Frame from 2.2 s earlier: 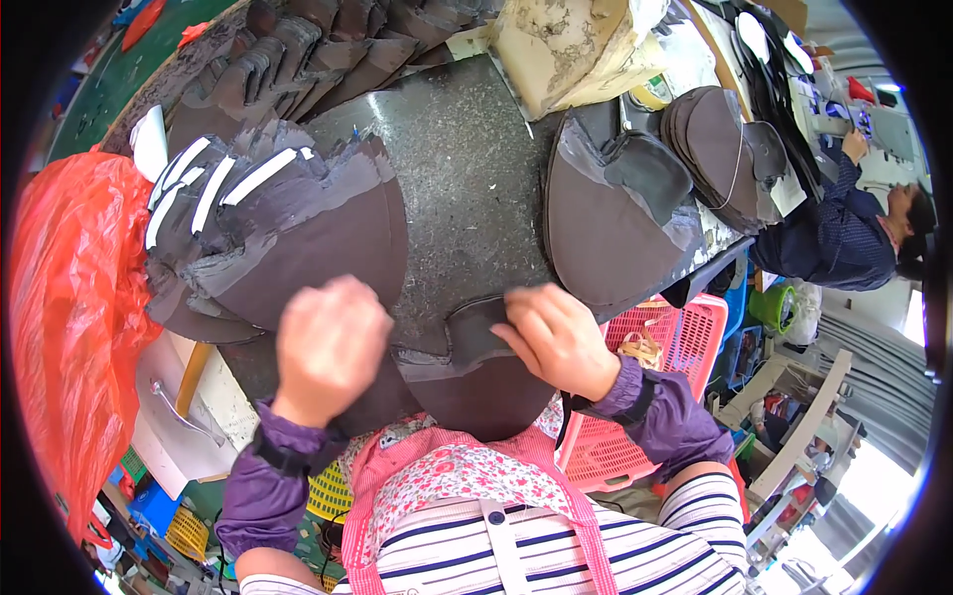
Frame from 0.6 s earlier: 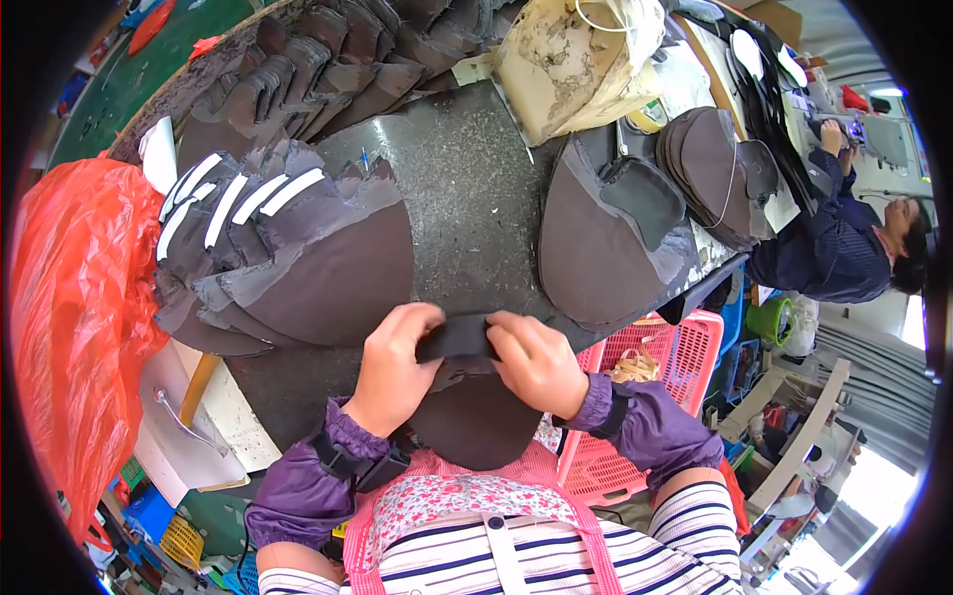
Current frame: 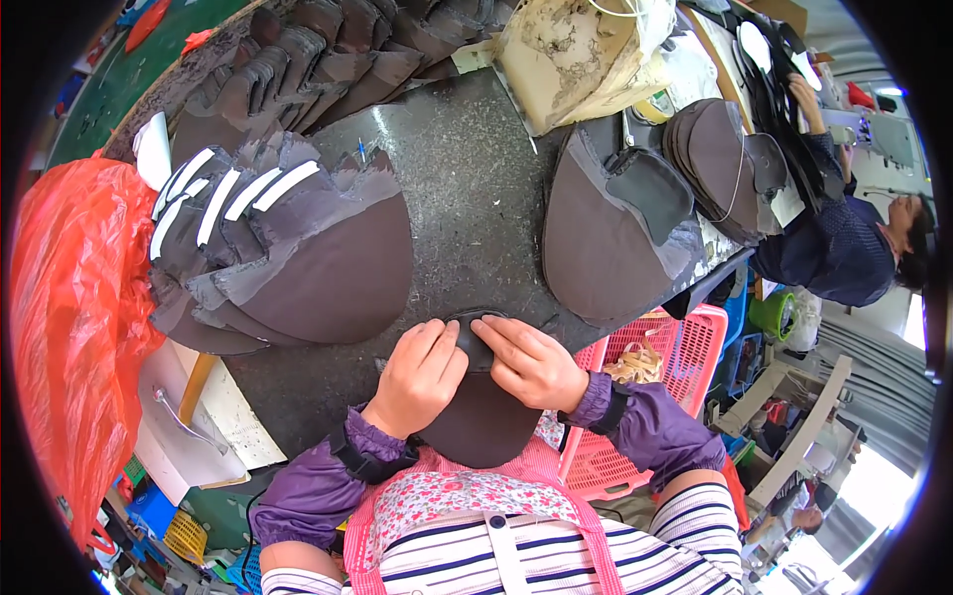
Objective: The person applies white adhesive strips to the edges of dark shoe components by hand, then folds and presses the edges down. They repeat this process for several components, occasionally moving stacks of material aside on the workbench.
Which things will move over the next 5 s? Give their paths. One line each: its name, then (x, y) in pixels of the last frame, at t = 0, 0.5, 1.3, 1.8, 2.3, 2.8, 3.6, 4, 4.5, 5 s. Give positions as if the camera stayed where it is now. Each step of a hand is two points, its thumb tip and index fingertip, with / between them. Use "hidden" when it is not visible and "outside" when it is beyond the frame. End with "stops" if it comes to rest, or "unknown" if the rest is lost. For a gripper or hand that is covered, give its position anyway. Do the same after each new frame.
dark brown shoe upper piece: (476, 396) (475, 398) (468, 399) (469, 397) (474, 400) (472, 400) (464, 407) (602, 241) stops
dark brown shoe upper piece: (322, 259) (322, 259) (322, 259) (322, 259) (322, 259) (322, 259) (322, 259) (337, 264) (449, 417) (466, 386)
left hand: (448, 368)/(452, 349) (437, 371)/(439, 354) (396, 380)/(397, 351) (391, 323)/(383, 283) (441, 376)/(448, 348) (446, 375)/(451, 337) (268, 224)/(241, 199) (310, 253)/(287, 239) (454, 373)/(446, 380) (438, 349)/(436, 337)
right hand: (517, 379)/(509, 363) (517, 381)/(510, 367) (509, 388)/(494, 365) (499, 362)/(491, 337) (494, 367)/(485, 348) (492, 358)/(484, 338) (484, 362)/(490, 343) (645, 216)/(672, 184) (477, 390)/(483, 364) (487, 340)/(497, 310)

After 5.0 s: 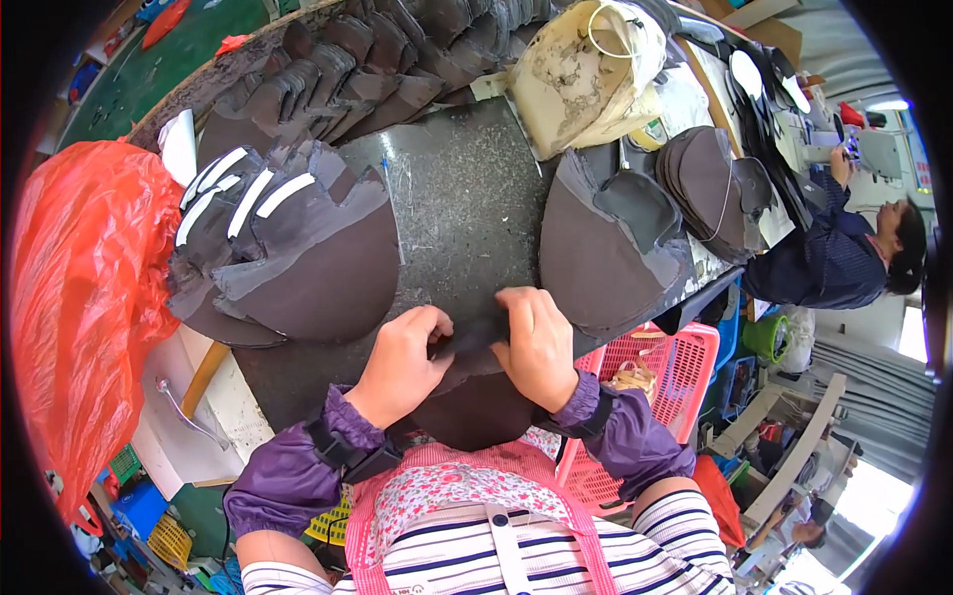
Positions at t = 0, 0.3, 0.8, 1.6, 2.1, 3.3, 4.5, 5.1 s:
dark brown shoe upper piece: (471, 387) (472, 392) (472, 396) (604, 255) (604, 253) (604, 253) (604, 253) hidden
dark brown shoe upper piece: (316, 263) (316, 263) (316, 263) (332, 263) (443, 413) (465, 384) (457, 402) (593, 245)
dark brown shoe upper piece: hidden hidden hidden (305, 236) (434, 372) (410, 288) (419, 298) (474, 383)
left hand: (447, 349)/(445, 336) (449, 363)/(449, 349) (441, 393)/(440, 375) (283, 234)/(250, 223) (421, 346)/(392, 339) (437, 360)/(440, 344) (368, 272)/(348, 264) (459, 368)/(457, 343)
right hand: (492, 342)/(503, 314) (505, 379)/(499, 362) (493, 388)/(494, 369) (646, 207)/(670, 191) (455, 351)/(461, 311) (495, 360)/(491, 339) (488, 373)/(500, 351) (476, 354)/(488, 296)

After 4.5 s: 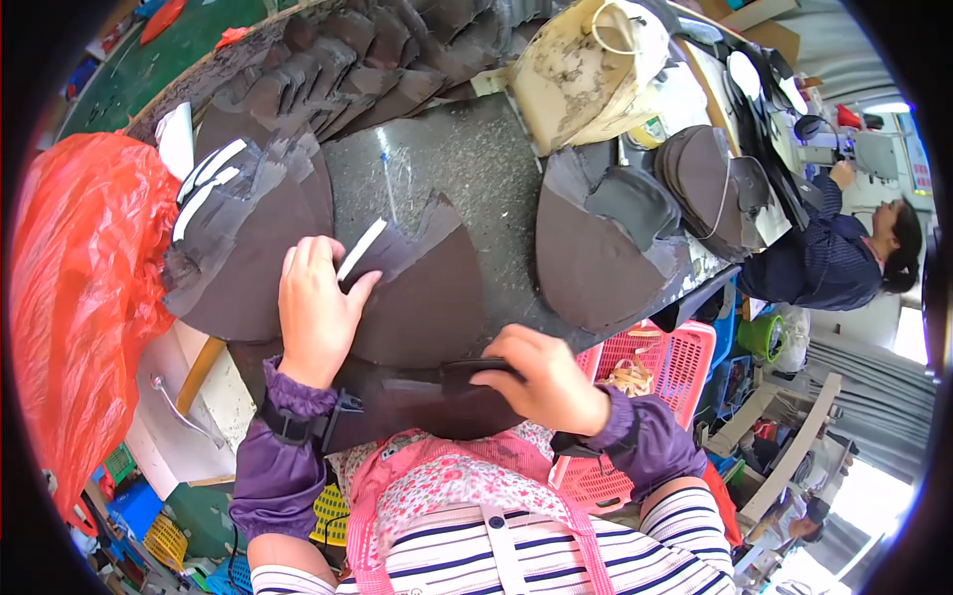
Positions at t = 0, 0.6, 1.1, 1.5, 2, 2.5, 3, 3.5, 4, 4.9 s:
dark brown shoe upper piece: (454, 397) (588, 235) (588, 235) (588, 235) (588, 235) (588, 235) hidden hidden hidden hidden
dark brown shoe upper piece: (412, 295) (470, 379) (467, 377) (475, 381) (469, 383) (522, 330) (600, 244) stops
dark brown shoe upper piece: (250, 253) (250, 253) (250, 253) (250, 253) (250, 253) (250, 253) (374, 374) (456, 387) stops
left hand: (361, 269)/(341, 260) (454, 364)/(451, 338) (439, 351)/(437, 323) (450, 362)/(451, 347) (433, 394)/(427, 372) (196, 234)/(166, 218) (322, 368)/(308, 359) (440, 351)/(442, 334) (428, 356)/(432, 335) (430, 373)/(437, 357)
right hand: (484, 368)/(495, 346) (471, 350)/(482, 291) (493, 348)/(487, 315) (499, 369)/(495, 352) (486, 372)/(490, 355) (558, 293)/(575, 283) (568, 302)/(603, 257) (465, 322)/(480, 276) (496, 361)/(487, 336) (486, 371)/(474, 352)

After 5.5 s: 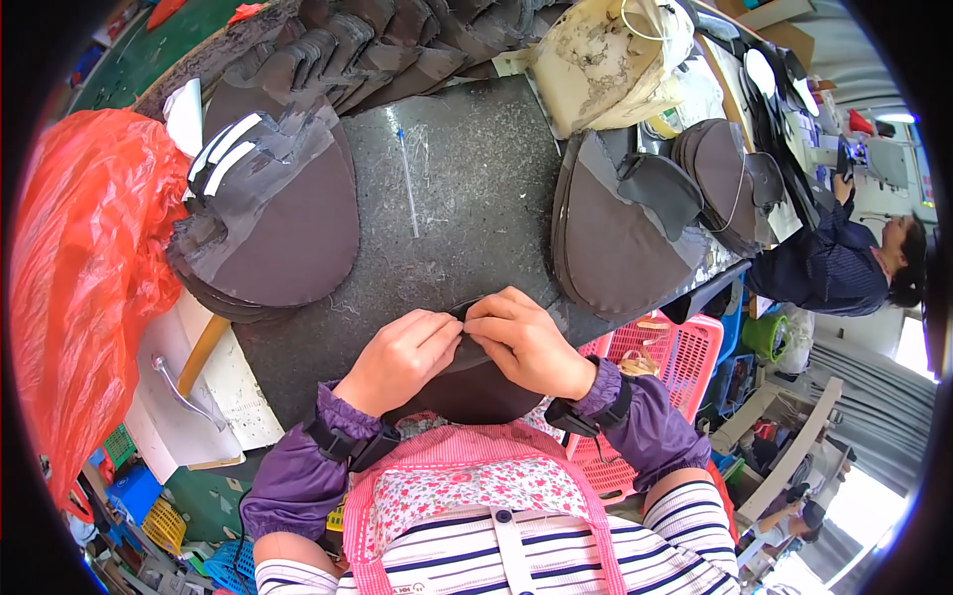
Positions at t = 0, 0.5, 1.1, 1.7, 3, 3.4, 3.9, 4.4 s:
dark brown shoe upper piece: (474, 376) (467, 374) (473, 375) (471, 377) (593, 237) (618, 230) stops
dark brown shoe upper piece: (280, 220) (280, 220) (280, 220) (280, 220) (293, 210) (471, 412) (471, 375) (476, 374)
left hand: (452, 343)/(455, 323) (438, 354)/(437, 332) (440, 372)/(448, 352) (434, 363)/(444, 340) (253, 210)/(233, 196) (441, 364)/(414, 352) (447, 346)/(455, 319) (432, 346)/(442, 333)
right hand: (480, 340)/(470, 329) (477, 342)/(466, 330) (483, 347)/(470, 328) (480, 367)/(465, 332) (630, 211)/(655, 183) (498, 351)/(506, 283) (482, 310)/(492, 263) (502, 350)/(496, 332)

